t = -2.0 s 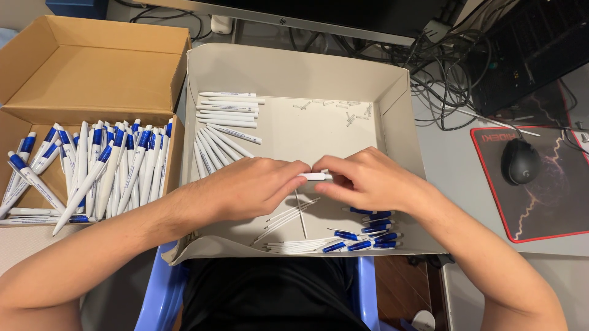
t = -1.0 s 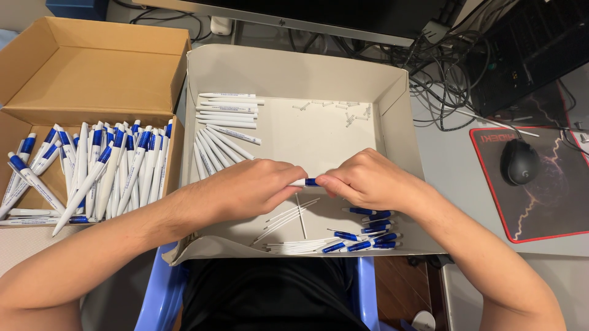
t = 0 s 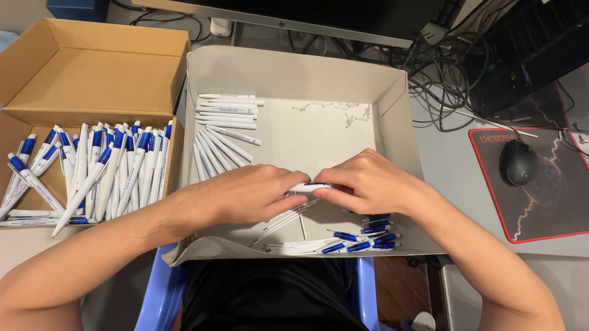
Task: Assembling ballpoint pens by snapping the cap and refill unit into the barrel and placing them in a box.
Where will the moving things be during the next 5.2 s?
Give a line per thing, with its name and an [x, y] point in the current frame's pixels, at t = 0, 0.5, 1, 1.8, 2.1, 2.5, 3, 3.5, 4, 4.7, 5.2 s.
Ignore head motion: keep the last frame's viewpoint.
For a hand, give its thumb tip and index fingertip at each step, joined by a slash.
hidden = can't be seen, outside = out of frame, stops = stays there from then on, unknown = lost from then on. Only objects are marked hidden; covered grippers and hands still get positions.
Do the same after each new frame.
assembled white and blue pen: [296, 188] [298, 182] [298, 184] [298, 182] [301, 180] [301, 181] [301, 180] [301, 180] [301, 180] [307, 171] [261, 93]
left hand: [303, 196]/[295, 196] [306, 190]/[312, 181] [304, 195]/[307, 188] [301, 188]/[307, 179] [304, 185]/[304, 182] [304, 187]/[301, 185] [298, 187]/[305, 177] [302, 187]/[301, 183] [301, 189]/[298, 188] [288, 173]/[315, 155] [245, 110]/[247, 93]
right hand: [318, 189]/[327, 195] [319, 184]/[327, 184] [326, 176]/[335, 188] [322, 179]/[330, 188] [321, 187]/[323, 183] [322, 182]/[330, 189] [326, 176]/[332, 186] [322, 179]/[330, 187] [319, 190]/[322, 185] [327, 169]/[344, 187] [328, 169]/[330, 178]

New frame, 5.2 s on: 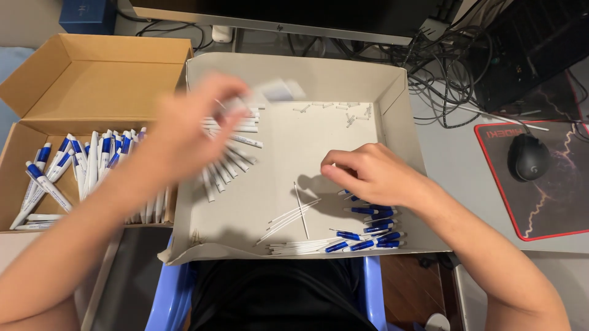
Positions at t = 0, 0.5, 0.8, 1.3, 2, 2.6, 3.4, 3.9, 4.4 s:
assembled white and blue pen: [258, 97] [130, 60] [149, 84] [152, 86] [166, 92] [169, 87] hidden hidden hidden
left hand: [243, 113]/[244, 97] [131, 57]/[124, 36] [147, 78]/[148, 58] [156, 79]/[162, 58] [182, 81]/[175, 69] [177, 71]/[176, 57] [279, 174]/[287, 167] [282, 202]/[294, 193] [293, 192]/[290, 191]
right hand: [327, 169]/[330, 178] [325, 178]/[335, 189] [326, 180]/[334, 190] [327, 181]/[336, 191] [328, 182]/[340, 192] [328, 180]/[341, 191] [336, 179]/[343, 191] [330, 201]/[324, 202] [328, 198]/[329, 201]

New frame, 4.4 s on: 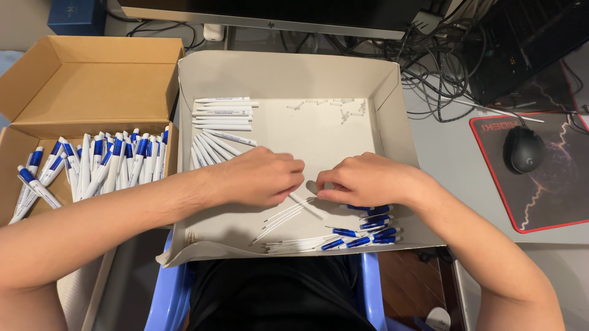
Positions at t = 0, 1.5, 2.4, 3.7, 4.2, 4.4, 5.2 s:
thin white ink refill: [302, 202] [319, 183] [318, 169] [319, 175] stops
small metal spring: hidden [292, 113] [281, 126] [291, 157] [292, 159] [296, 159] [304, 163]
left hand: [287, 189]/[285, 188] [282, 105]/[281, 108] [276, 120]/[271, 134] [279, 156]/[271, 166] [280, 158]/[274, 168] [284, 156]/[277, 165] [252, 145]/[257, 147]
right hand: [323, 194]/[324, 196] [331, 187]/[330, 191] [330, 174]/[327, 180] [329, 179]/[330, 188] stops

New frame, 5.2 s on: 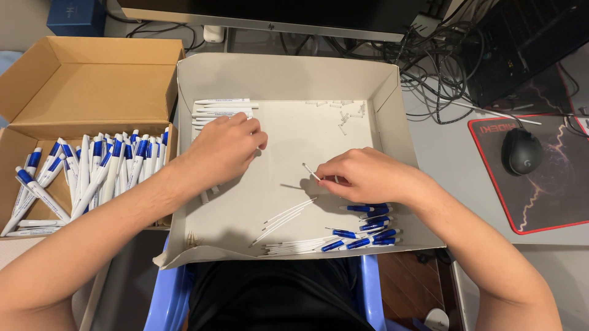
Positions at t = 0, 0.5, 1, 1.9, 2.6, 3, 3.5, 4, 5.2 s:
thin white ink refill: [321, 180] [321, 179] [319, 170] [312, 172] hidden hidden hidden hidden hidden
small metal spring: [305, 165] [303, 164] [299, 152] hidden hidden hidden hidden hidden hidden
white pen barrel: hidden [234, 149] [257, 150] [264, 158] [271, 167] [275, 167] [278, 169] [286, 159] [311, 167]
blue pen cap with white clicker: hidden hidden hidden hidden hidden hidden [346, 183] [317, 169] [315, 184]
left hand: [253, 148]/[258, 149] [251, 156]/[251, 152] [276, 158]/[280, 152] [282, 165]/[282, 160] [280, 170]/[287, 163] [281, 164]/[290, 154] [285, 163]/[284, 159] [285, 157]/[286, 147] [202, 220]/[199, 220]
right hand: [327, 182]/[331, 193] [327, 181]/[331, 192] [329, 174]/[327, 183] [329, 179]/[328, 187] [324, 169]/[305, 138] [338, 180]/[332, 178] [348, 188]/[344, 185] [320, 172]/[305, 170] [318, 187]/[307, 186]

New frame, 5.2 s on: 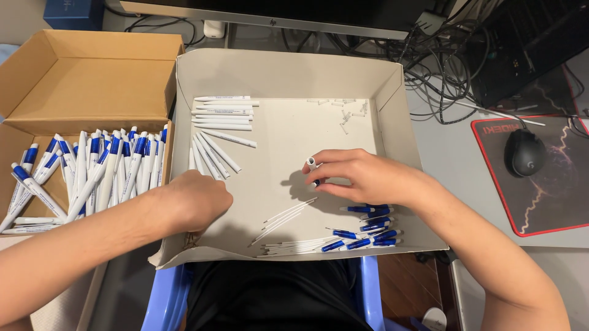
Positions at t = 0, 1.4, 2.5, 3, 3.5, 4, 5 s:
white pen barrel: [312, 165] [311, 169] [312, 168] [312, 170] [312, 172] [312, 173] [291, 146]
blue pen cap with white clicker: [317, 183] [316, 185] [317, 184] [318, 185] [317, 187] [319, 186] [324, 163]
small beige plastic click piece: hidden hidden [253, 193] [301, 160] [309, 167] [312, 168] [296, 141]
left hand: [201, 218]/[198, 218] [202, 223]/[203, 231] [244, 190]/[249, 191] [293, 156]/[296, 161] [300, 160]/[299, 168] [300, 163]/[301, 168] [290, 153]/[298, 142]
right hand: [320, 186]/[308, 185] [319, 188]/[309, 188] [320, 189]/[310, 187] [318, 191]/[313, 187] [315, 192]/[315, 190] [318, 191]/[318, 190] [323, 168]/[315, 166]

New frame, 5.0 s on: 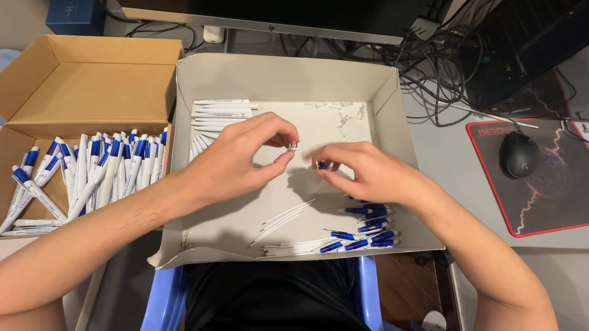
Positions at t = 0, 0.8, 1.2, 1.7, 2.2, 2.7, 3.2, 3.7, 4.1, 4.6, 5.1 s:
white pen barrel: [289, 149] [275, 175] stops
small beige plastic click piece: [294, 144] [302, 172] [303, 174] [304, 175] [303, 175] [304, 175] hidden hidden hidden hidden hidden
left hand: [288, 156]/[296, 146] [285, 177]/[295, 172] [286, 179]/[293, 177] [286, 180]/[292, 176] [285, 179]/[292, 176] [285, 180]/[292, 176] [293, 178]/[297, 177] [295, 180]/[300, 176] [295, 180]/[300, 175] [296, 179]/[297, 175] [297, 179]/[294, 177]

